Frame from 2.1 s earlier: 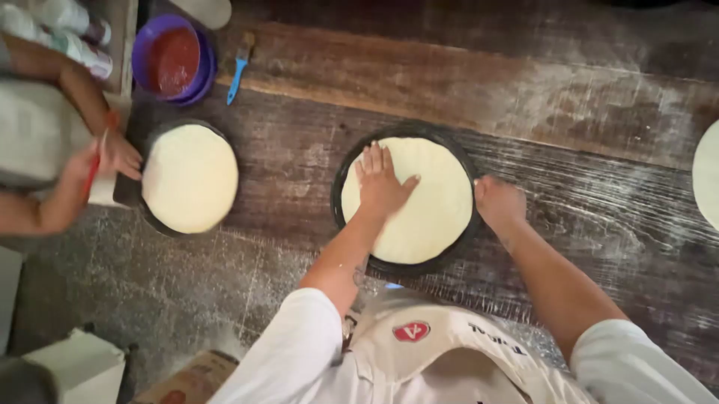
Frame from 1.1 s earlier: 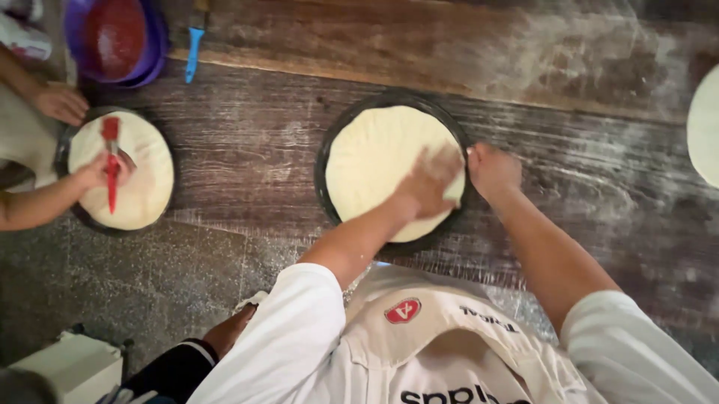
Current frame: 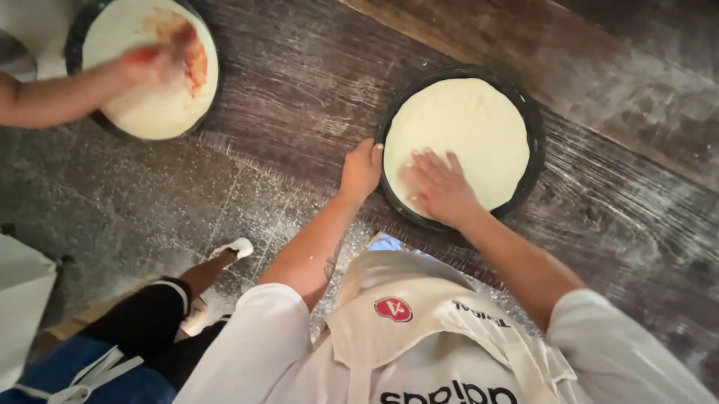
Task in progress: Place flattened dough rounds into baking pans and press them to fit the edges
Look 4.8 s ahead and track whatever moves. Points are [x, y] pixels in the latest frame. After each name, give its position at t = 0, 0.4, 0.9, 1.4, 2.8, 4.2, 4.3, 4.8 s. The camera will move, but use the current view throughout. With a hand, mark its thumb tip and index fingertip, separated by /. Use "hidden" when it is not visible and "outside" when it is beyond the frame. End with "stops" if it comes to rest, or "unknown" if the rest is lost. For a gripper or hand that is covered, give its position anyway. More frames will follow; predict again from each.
black round baking pan: [461, 148] [461, 148] [459, 152] [459, 147] [449, 93] [457, 123] [459, 123] [452, 115]
flattened dough round: [456, 148] [458, 148] [457, 148] [457, 143] [447, 94] [455, 126] [457, 125] [450, 114]
left hand: [377, 146]/[376, 147] [379, 149]/[377, 148] [378, 151]/[376, 149] [379, 144]/[376, 146] [351, 158]/[351, 152] [385, 148]/[372, 150] [384, 146]/[374, 138] [384, 143]/[375, 147]
right hand: [410, 195]/[409, 167] [384, 171]/[388, 136] [406, 131]/[425, 92] [436, 112]/[465, 80] [446, 206]/[448, 206] [401, 109]/[421, 63] [407, 110]/[414, 67] [389, 130]/[385, 85]

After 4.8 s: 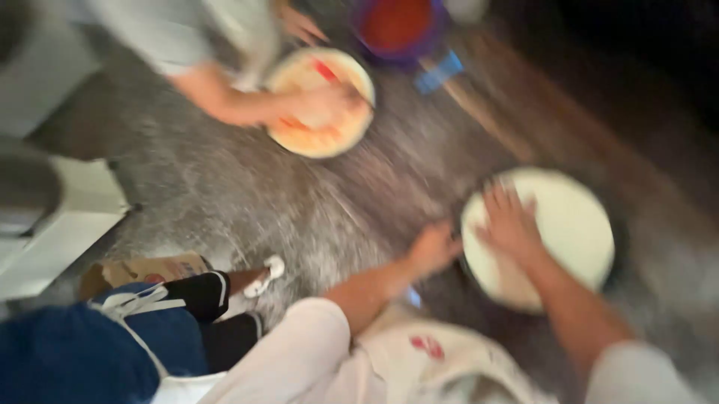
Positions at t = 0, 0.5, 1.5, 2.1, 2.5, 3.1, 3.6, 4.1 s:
black round baking pan: [539, 240] [538, 234] [512, 205] [452, 149] [456, 149] [447, 168] [455, 154] [455, 154]
flattened dough round: [538, 239] [535, 234] [510, 204] [451, 149] [456, 148] [444, 169] [453, 155] [453, 155]
black round baking pan: hidden hidden hidden outside outside outside [582, 331] [582, 331]
left hand: [466, 238]/[455, 236] [456, 244]/[446, 236] [436, 210]/[430, 217] [398, 186]/[388, 181] [401, 181]/[378, 173] [391, 196]/[383, 194] [390, 213]/[380, 199] outside
right hand: [475, 228]/[487, 191] [467, 222]/[481, 191] [531, 273]/[540, 251] outside/[699, 123] outside unknown

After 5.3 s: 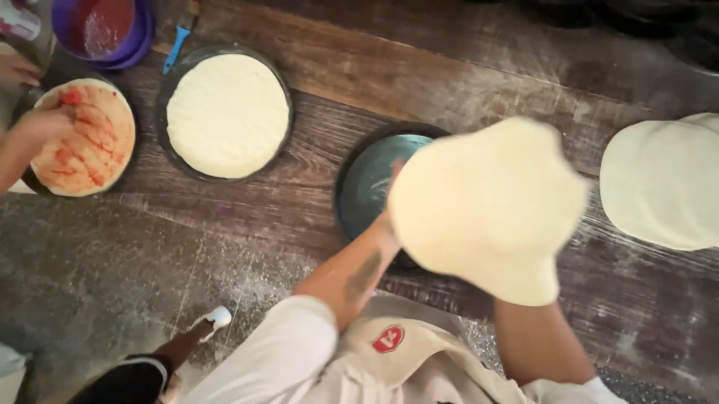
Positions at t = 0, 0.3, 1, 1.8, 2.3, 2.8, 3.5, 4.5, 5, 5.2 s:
black round baking pan: [402, 193] [402, 193] [402, 193] [403, 203] [405, 203] [406, 211] [389, 202] [385, 212] [352, 228] [352, 228]
flattened dough round: [489, 208] [395, 247] [407, 203] [405, 202] [405, 204] [405, 210] [394, 204] [385, 209] [352, 226] [352, 226]
left hand: [426, 159]/[469, 161] [316, 206]/[368, 211] [366, 234]/[361, 218] [444, 239]/[463, 205] [427, 186]/[399, 156] [414, 244]/[410, 202] [452, 229]/[454, 191] [409, 241]/[399, 203] [240, 273]/[214, 248] [193, 268]/[169, 244]
right hand: [508, 154]/[508, 161] [440, 204]/[442, 205] [441, 257]/[444, 251] [475, 194]/[479, 195] [477, 197]/[483, 197] [459, 251]/[455, 267] [465, 192]/[469, 205] [454, 191]/[459, 199] unknown

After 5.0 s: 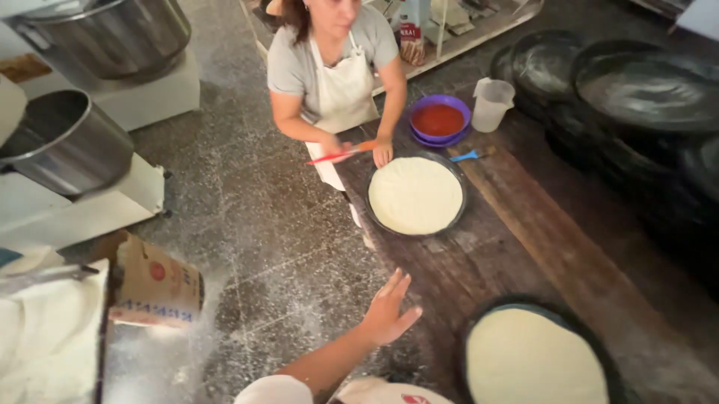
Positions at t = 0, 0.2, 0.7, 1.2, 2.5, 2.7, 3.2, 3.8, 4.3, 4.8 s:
black round baking pan: [539, 365] [539, 365] [562, 344] [570, 352] [568, 353] [570, 352] [566, 356] [561, 355] [548, 352] [552, 346]
flattened dough round: [536, 364] [536, 364] [555, 342] [561, 351] [561, 353] [555, 352] [568, 355] [562, 354] [551, 352] [555, 340]
left hand: [419, 309]/[408, 276] [403, 276]/[394, 249] [522, 386]/[537, 348] outside/[604, 396] outside outside outside/[611, 383] [589, 367]/[583, 326] outside [472, 319]/[466, 315]

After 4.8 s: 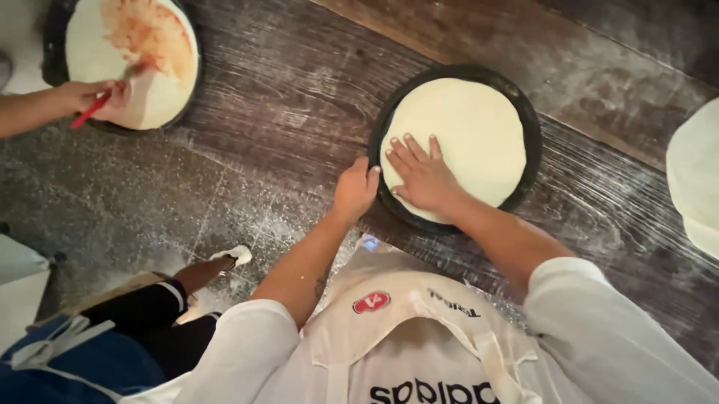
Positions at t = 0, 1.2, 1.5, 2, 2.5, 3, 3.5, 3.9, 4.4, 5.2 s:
left hand: [376, 168]/[371, 165] [376, 170]/[371, 172] [377, 169]/[368, 176] [374, 166]/[371, 166] [378, 165]/[373, 166] [378, 169]/[373, 173] [376, 166]/[371, 169] [389, 143]/[392, 135] [393, 132]/[385, 117] [372, 136]/[370, 133]
right hand: [393, 188]/[390, 154] [422, 131]/[445, 95] [428, 122]/[456, 85] [387, 181]/[397, 148] [386, 167]/[387, 135] [383, 158]/[388, 124] [383, 175]/[380, 148] [573, 180]/[589, 166] [498, 183]/[503, 165] [393, 181]/[387, 150]

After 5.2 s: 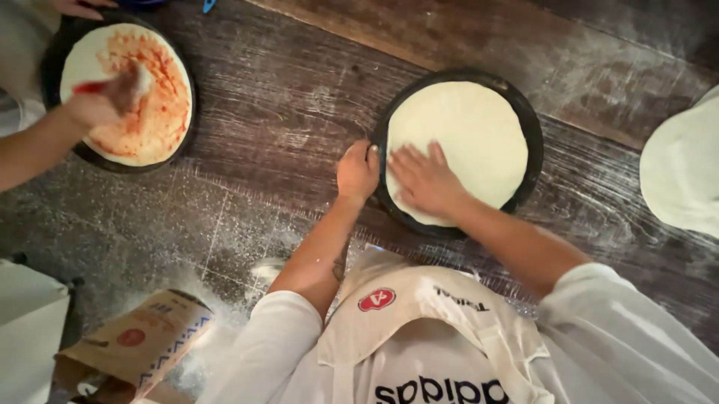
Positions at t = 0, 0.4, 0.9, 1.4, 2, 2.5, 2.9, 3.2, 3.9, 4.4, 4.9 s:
black round baking pan: [457, 153] [459, 151] [458, 149] [455, 155] [455, 155] [453, 147] [459, 145] [460, 146] [460, 148] [460, 144] [393, 105]
flattened dough round: [457, 153] [457, 151] [454, 150] [454, 155] [454, 156] [450, 147] [455, 147] [457, 149] [455, 150] [457, 146] [391, 107]
left hand: [373, 148]/[371, 144] [377, 149]/[373, 145] [375, 147]/[371, 143] [441, 163]/[425, 121] [443, 163]/[425, 119] [369, 197]/[369, 196] [376, 170]/[381, 177] [378, 174]/[381, 185] [380, 173]/[381, 187] [393, 209]/[390, 184] [330, 171]/[310, 150]
right hand: [397, 191]/[388, 161] [387, 183]/[382, 151] [390, 195]/[387, 161] [447, 170]/[483, 137] [461, 151]/[498, 117] [506, 219]/[509, 213] [389, 180]/[383, 152] [389, 158]/[388, 131] [404, 126]/[432, 85] [540, 173]/[531, 191] [449, 143]/[459, 142]

